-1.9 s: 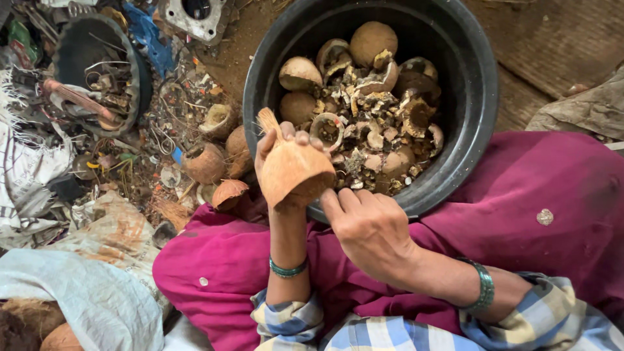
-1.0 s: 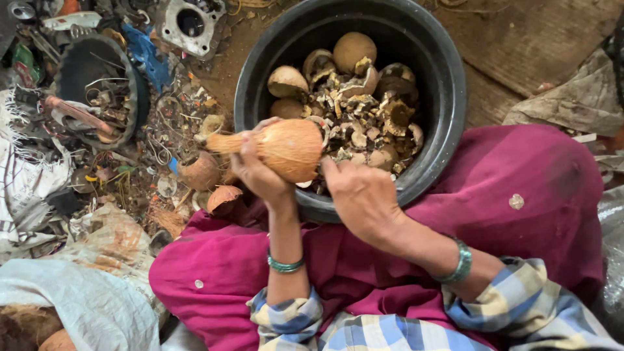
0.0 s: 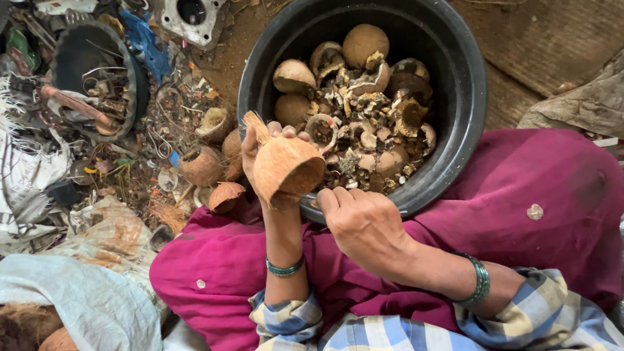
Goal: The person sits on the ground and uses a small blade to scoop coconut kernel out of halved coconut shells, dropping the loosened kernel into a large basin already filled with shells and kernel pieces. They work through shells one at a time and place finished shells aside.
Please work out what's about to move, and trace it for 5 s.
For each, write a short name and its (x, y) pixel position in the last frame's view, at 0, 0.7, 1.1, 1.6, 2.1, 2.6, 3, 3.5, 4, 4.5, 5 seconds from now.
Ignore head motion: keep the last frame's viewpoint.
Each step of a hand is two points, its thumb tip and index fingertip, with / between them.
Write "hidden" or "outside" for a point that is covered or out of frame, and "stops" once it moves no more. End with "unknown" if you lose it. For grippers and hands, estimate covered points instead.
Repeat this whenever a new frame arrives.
tan coconut shell half with pointed tuft: (287, 169) (279, 154) (274, 149) (263, 147) (174, 132) (175, 124) (154, 122) stops
hairy coconut half with pale kernel: (214, 124) (214, 124) (214, 124) (214, 124) (214, 124) (214, 124) (214, 124) (230, 111) (207, 95) (178, 84) (173, 90)
small metal blade: (312, 203) (310, 183) (329, 150) (323, 145) (366, 116) (383, 106) (382, 107) (378, 110) (376, 112) (373, 112) (377, 92)
left hand: (249, 131)/(273, 139) (242, 137)/(260, 135) (233, 136)/(252, 133) (222, 131)/(247, 115) (149, 141)/(153, 120) (169, 145)/(188, 135) (192, 117)/(199, 113) (232, 114)/(239, 108) (234, 109)/(219, 100) (210, 102)/(200, 99) (213, 107)/(201, 100)
right hand: (334, 208)/(334, 207) (334, 196)/(333, 194) (361, 161)/(357, 161) (350, 156)/(356, 156) (383, 127)/(393, 122) (400, 117)/(412, 108) (398, 118)/(411, 112) (394, 120)/(406, 112) (391, 122)/(402, 112) (390, 122)/(401, 115) (378, 115)/(384, 108)

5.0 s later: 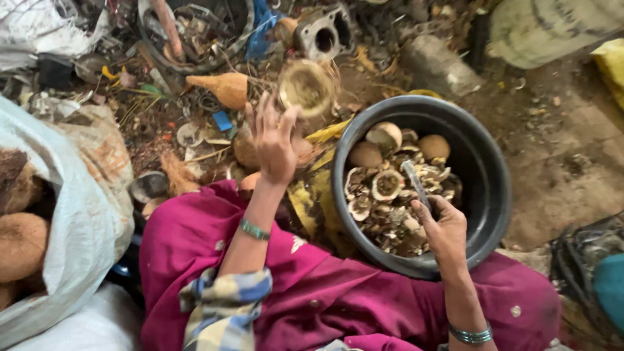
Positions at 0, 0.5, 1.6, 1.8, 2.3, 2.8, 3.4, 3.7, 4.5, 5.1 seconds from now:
hairy coconut half with pale kernel: (306, 89) (418, 162) (379, 176) (370, 175) (374, 178) (387, 183) (378, 190) (383, 196) (367, 173) (401, 198)
small metal blade: (417, 185) (445, 161) (434, 171) (393, 212) (399, 202) (399, 201) (403, 192) (419, 190) (415, 177) (421, 173)
left hand: (304, 117)/(299, 106) (401, 188)/(407, 174) (352, 145)/(372, 145) (346, 145)/(364, 143) (346, 145)/(369, 147) (363, 164)/(379, 155) (356, 154)/(377, 164) (359, 145)/(387, 161) (333, 141)/(361, 139) (367, 164)/(399, 160)
right hand: (412, 200)/(413, 198) (426, 176)/(422, 167) (443, 196)/(442, 183) (413, 224)/(411, 212) (421, 217)/(419, 214) (422, 215)/(417, 222) (419, 210)/(419, 206) (434, 210)/(434, 193) (416, 200)/(416, 189) (406, 195)/(404, 180)

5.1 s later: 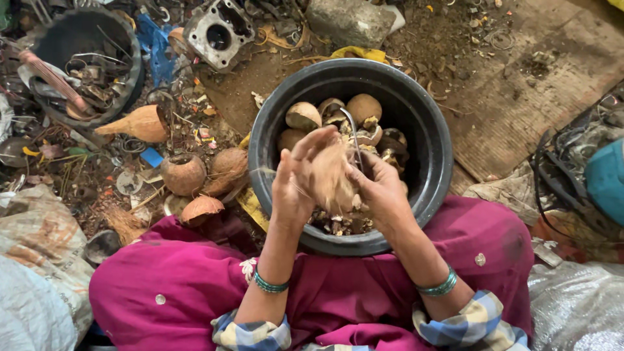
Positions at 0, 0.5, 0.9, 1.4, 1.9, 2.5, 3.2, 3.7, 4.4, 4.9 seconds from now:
hairy coconut half with pale kernel: (331, 175) (332, 181) (310, 165) (310, 174) (318, 183) (286, 163) (313, 175) (306, 175) (310, 184) (316, 195)
small metal blade: (354, 138) (361, 136) (340, 194) (330, 205) (334, 211) (316, 198) (326, 193) (337, 193) (338, 215) (336, 216)
left hand: (284, 153)/(322, 135) (305, 148)/(337, 150) (277, 140)/(305, 135) (261, 151)/(304, 142) (278, 159)/(317, 149) (243, 156)/(269, 137) (282, 145)/(313, 144) (277, 139)/(309, 145) (296, 150)/(318, 154) (325, 168)/(335, 168)
right hand: (345, 168)/(342, 152) (363, 163)/(368, 146) (375, 206)/(363, 188) (368, 211)/(349, 200) (368, 208)/(350, 198) (352, 211)/(335, 202) (349, 205)/(346, 194) (363, 204)/(359, 191) (379, 213)/(353, 200) (365, 212)/(359, 214)

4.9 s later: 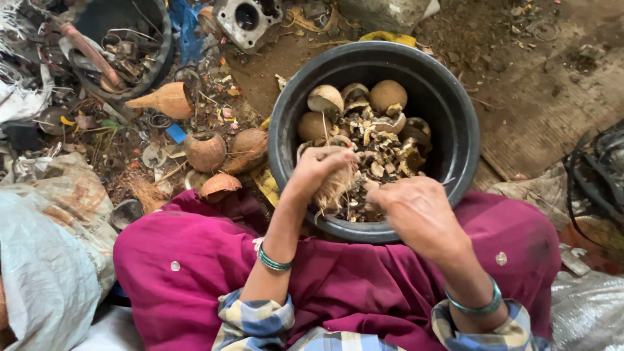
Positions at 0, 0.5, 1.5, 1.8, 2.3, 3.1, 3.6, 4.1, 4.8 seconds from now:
hairy coconut half with pale kernel: (333, 181) (326, 174) (308, 150) (313, 158) (314, 171) (324, 184) (317, 169) (312, 160) (318, 170)
small metal blade: (352, 202) (350, 204) (338, 175) (367, 157) (335, 204) (338, 211) (329, 198) (328, 186) (329, 195)
left hand: (345, 154)/(355, 156) (324, 138)/(344, 151) (270, 121)/(306, 123) (277, 122)/(313, 125) (268, 130)/(317, 139) (282, 136)/(341, 157) (260, 128)/(322, 135) (257, 123)/(317, 133) (303, 146)/(319, 137)
right hand: (382, 201)/(376, 202) (376, 203)/(372, 205) (369, 186)/(360, 187) (389, 171)/(386, 171) (367, 211)/(361, 210) (372, 215)/(362, 215) (363, 206)/(351, 202) (357, 194)/(347, 191) (361, 201)/(350, 199)

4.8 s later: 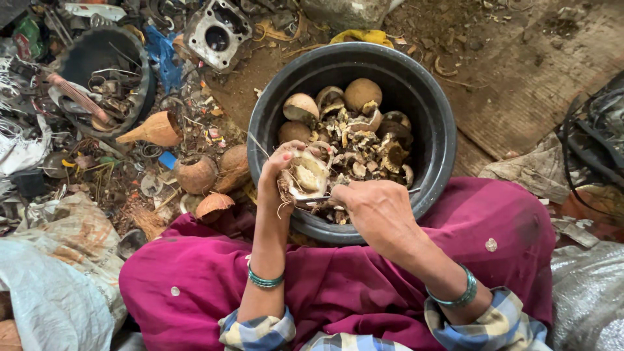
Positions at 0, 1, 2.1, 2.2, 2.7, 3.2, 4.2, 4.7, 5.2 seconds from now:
hairy coconut half with pale kernel: (305, 175) (300, 172) (309, 171) (309, 168) (312, 179) (316, 183) (318, 187) (303, 171) (308, 177)
small metal blade: (316, 200) (312, 198) (322, 169) (341, 159) (333, 205) (336, 210) (331, 211) (323, 196) (328, 177)
left hand: (286, 155)/(302, 143) (270, 152)/(297, 142) (281, 154)/(302, 142) (279, 157)/(302, 140) (279, 166)/(307, 146) (283, 167)/(315, 157) (282, 157)/(326, 162) (255, 150)/(295, 141) (253, 153)/(299, 145)
right hand: (348, 202)/(337, 201) (342, 203)/(330, 200) (341, 179)/(347, 185) (365, 171)/(363, 171) (367, 204)/(356, 202) (367, 208)/(364, 206) (362, 214)/(360, 216) (345, 202)/(341, 202) (347, 181)/(361, 186)

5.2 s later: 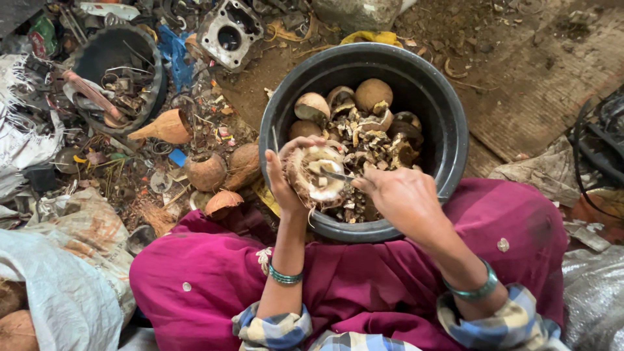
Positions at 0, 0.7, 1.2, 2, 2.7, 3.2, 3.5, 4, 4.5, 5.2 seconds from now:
hairy coconut half with pale kernel: (318, 175) (322, 194) (322, 189) (322, 184) (325, 185) (323, 178) (332, 187) (323, 186) (324, 184) (329, 182)
small metal blade: (338, 176) (343, 221) (337, 212) (334, 204) (337, 202) (334, 194) (341, 202) (337, 200) (336, 199) hidden
left hand: (264, 151)/(310, 144) (269, 170)/(331, 166) (284, 161)/(331, 160) (285, 145)/(328, 156) (317, 163)/(321, 156) (313, 155)/(322, 150) (321, 165)/(337, 163) (308, 160)/(318, 159) (311, 160)/(323, 155) (333, 185)/(332, 149)
right hand: (357, 180)/(371, 186) (373, 219)/(371, 222) (365, 213)/(363, 214) (361, 205)/(361, 206) (360, 203)/(356, 205) (363, 193)/(360, 194) (366, 202)/(369, 200) (363, 198)/(359, 201) (363, 197)/(354, 199) (363, 201)/(374, 198)

